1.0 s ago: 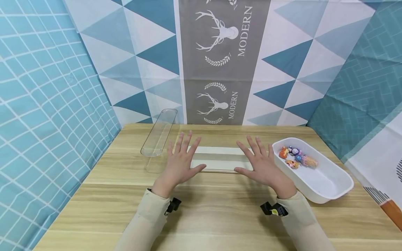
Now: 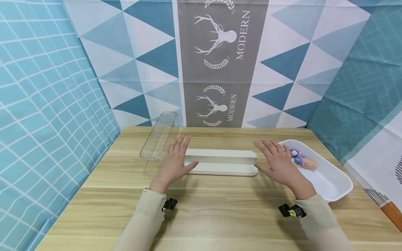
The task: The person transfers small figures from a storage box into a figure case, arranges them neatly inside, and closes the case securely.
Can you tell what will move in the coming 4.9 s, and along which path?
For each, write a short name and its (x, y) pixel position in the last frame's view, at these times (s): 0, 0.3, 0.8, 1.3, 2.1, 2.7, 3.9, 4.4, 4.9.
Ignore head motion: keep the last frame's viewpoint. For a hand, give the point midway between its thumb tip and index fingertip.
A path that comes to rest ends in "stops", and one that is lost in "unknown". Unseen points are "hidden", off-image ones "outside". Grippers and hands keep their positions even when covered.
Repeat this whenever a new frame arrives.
left hand: (190, 150) (189, 150) (186, 151) (184, 155) (181, 154) (179, 153) unknown
right hand: (253, 155) (260, 154) (273, 154) (284, 153) (295, 151) (294, 156) (293, 168) (291, 170) (289, 169)

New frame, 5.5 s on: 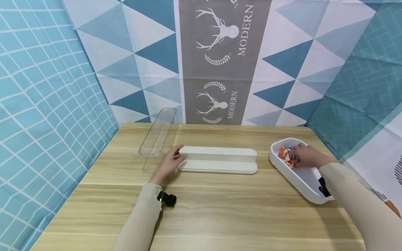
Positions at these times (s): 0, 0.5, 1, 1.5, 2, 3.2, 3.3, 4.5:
small yellow and red figurine: (291, 163) (291, 163) (290, 163) (287, 158) (286, 155) (279, 148) (278, 147) (258, 145)
right hand: (291, 165) (291, 166) (289, 167) (287, 161) (288, 154) (280, 145) (279, 145) (258, 141)

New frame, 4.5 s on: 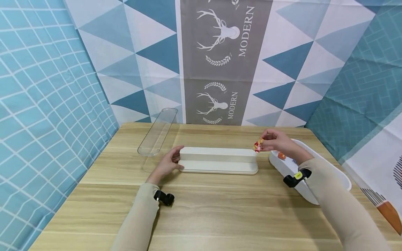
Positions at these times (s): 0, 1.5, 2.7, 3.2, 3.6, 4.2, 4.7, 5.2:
small yellow and red figurine: (258, 146) (230, 152) (215, 155) (210, 157) (206, 158) (202, 160) (198, 161) (197, 161)
right hand: (258, 142) (229, 149) (213, 153) (208, 156) (205, 157) (199, 159) (195, 161) (193, 162)

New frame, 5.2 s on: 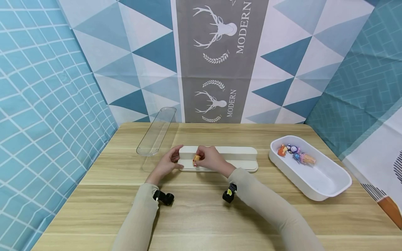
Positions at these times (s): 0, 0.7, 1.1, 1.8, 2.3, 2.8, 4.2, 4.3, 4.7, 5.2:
right hand: (192, 161) (192, 159) (193, 160) (194, 160) (198, 159) (210, 157) (253, 139) (256, 138) (264, 137) (276, 140)

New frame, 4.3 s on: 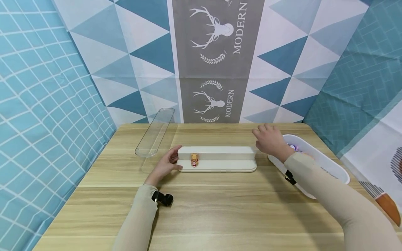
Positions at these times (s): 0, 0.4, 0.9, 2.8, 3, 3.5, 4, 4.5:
blue and pink figurine: (300, 157) (300, 157) (300, 157) (300, 157) (297, 158) (290, 159) (288, 155) (286, 149)
right hand: (254, 137) (262, 136) (274, 139) (293, 156) unknown

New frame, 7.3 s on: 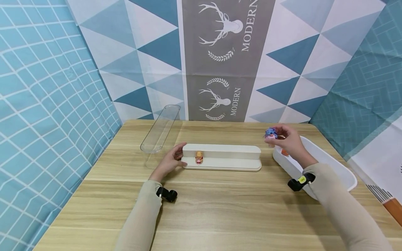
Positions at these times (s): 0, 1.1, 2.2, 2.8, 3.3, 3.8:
blue and pink figurine: (271, 137) (254, 141) (236, 147) (226, 149) (220, 152) (217, 153)
right hand: (266, 134) (250, 139) (232, 146) (222, 148) (215, 152) (211, 154)

